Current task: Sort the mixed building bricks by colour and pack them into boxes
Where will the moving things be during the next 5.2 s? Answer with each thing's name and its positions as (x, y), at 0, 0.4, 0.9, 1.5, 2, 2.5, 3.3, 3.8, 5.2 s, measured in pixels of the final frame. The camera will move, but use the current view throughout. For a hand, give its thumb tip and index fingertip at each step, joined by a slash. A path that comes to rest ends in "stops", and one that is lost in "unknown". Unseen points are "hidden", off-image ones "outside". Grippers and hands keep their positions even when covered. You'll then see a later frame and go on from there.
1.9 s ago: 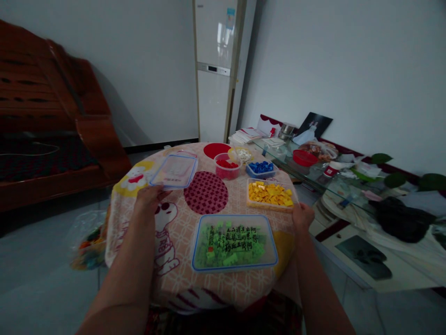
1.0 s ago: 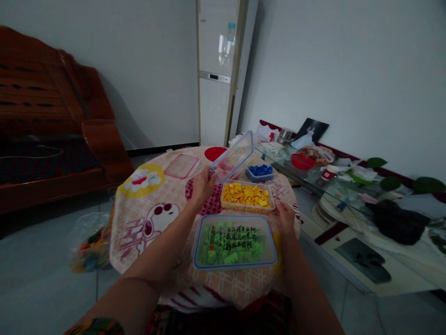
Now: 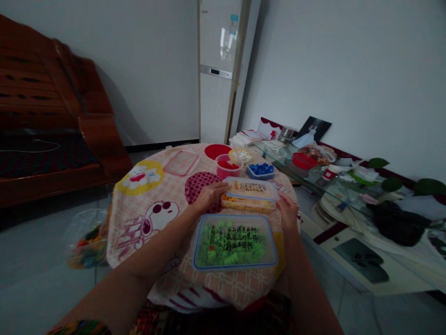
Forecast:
left hand: (224, 192)/(230, 189) (218, 196)/(226, 189) (228, 184)/(227, 185) (227, 182)/(229, 181) (226, 183)/(228, 181) (225, 184)/(227, 179) (250, 188)/(246, 182) (254, 191)/(248, 183) (254, 191)/(248, 183)

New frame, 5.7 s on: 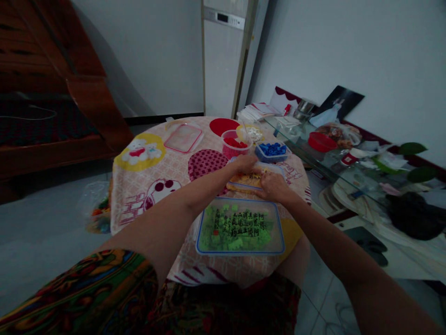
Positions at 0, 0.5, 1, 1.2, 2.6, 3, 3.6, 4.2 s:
left hand: (262, 173)/(255, 164) (261, 172)/(256, 163) (262, 172)/(256, 164) (262, 172)/(256, 164) (233, 168)/(225, 171) (237, 166)/(230, 171) unknown
right hand: (252, 190)/(261, 182) (246, 189)/(258, 175) (247, 189)/(259, 174) (261, 178)/(266, 175) (282, 173)/(284, 179) (282, 173)/(284, 180) (284, 175)/(284, 182) (288, 180)/(285, 187)

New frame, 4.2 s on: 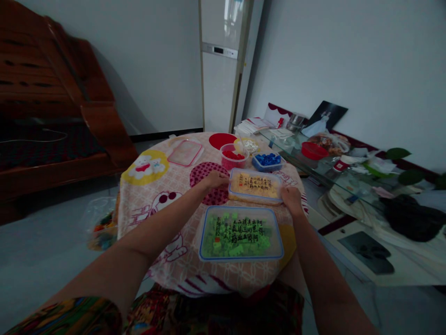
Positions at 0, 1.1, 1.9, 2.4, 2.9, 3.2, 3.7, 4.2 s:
clear box of yellow bricks: (256, 189) (280, 196) stops
lidded box of green bricks: (241, 234) (240, 234) (295, 187) stops
clear box of blue bricks: (268, 162) (268, 162) (268, 162) (268, 162) (266, 163) (260, 166) (242, 172) (231, 184)
round tub of red bricks: (234, 156) (234, 156) (234, 156) (234, 156) (234, 156) (230, 156) (207, 160) (220, 157)
left hand: (237, 184)/(232, 186) (211, 224)/(216, 216) (272, 163)/(265, 171) (252, 170)/(258, 164) (255, 171)/(256, 170) (248, 174)/(248, 173) (230, 181)/(230, 183) (209, 194)/(212, 192)
right hand: (284, 188)/(283, 195) (276, 228)/(271, 227) (325, 185)/(323, 185) (287, 186)/(281, 183) (248, 200)/(243, 201) (246, 200)/(243, 203) (246, 200)/(242, 202) (251, 198)/(249, 202)

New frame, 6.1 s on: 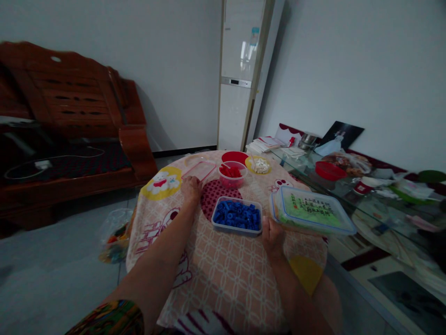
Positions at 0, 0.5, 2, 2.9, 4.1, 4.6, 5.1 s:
clear pink-rimmed lid: (199, 171) (192, 171) (237, 211) stops
left hand: (200, 183)/(200, 184) (173, 173)/(174, 177) (222, 195)/(224, 195) (220, 197)/(222, 197) (225, 196)/(225, 197) (225, 196)/(225, 195) (225, 199)/(233, 194)
right hand: (265, 219)/(262, 229) (265, 219)/(262, 226) (269, 222)/(269, 235) (269, 222)/(266, 221) (266, 223)/(262, 211) stops

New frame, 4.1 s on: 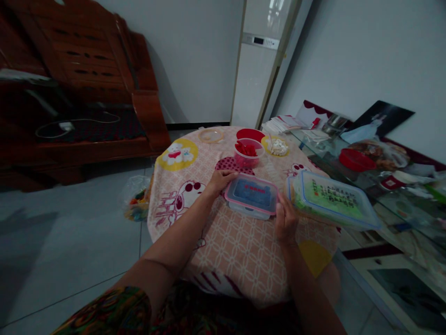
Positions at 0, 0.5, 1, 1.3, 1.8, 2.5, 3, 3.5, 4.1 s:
left hand: (239, 174)/(239, 176) (239, 175)/(239, 173) (239, 177)/(248, 173) (245, 179)/(255, 181) (259, 183)/(257, 181) (260, 184)/(257, 183) (260, 185)/(258, 182) (245, 171)/(249, 165) (232, 182)/(231, 182)
right hand: (280, 205)/(277, 193) (281, 205)/(277, 193) (280, 205)/(275, 193) (273, 209)/(269, 196) (252, 212)/(255, 200) (250, 209)/(252, 195) (251, 209)/(251, 195) (266, 213)/(273, 199) (277, 207)/(278, 198)

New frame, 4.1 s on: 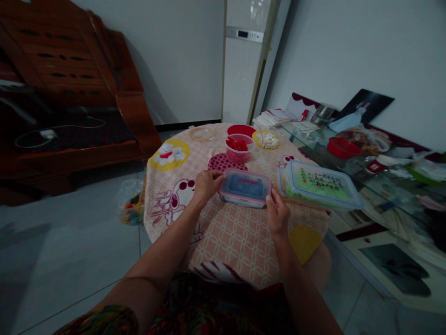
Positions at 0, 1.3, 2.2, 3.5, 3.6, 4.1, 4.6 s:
right hand: (269, 197)/(270, 188) (270, 193)/(266, 188) (259, 191)/(264, 187) (235, 200)/(241, 184) (235, 200)/(241, 185) (250, 193)/(261, 179) (255, 195)/(264, 183)

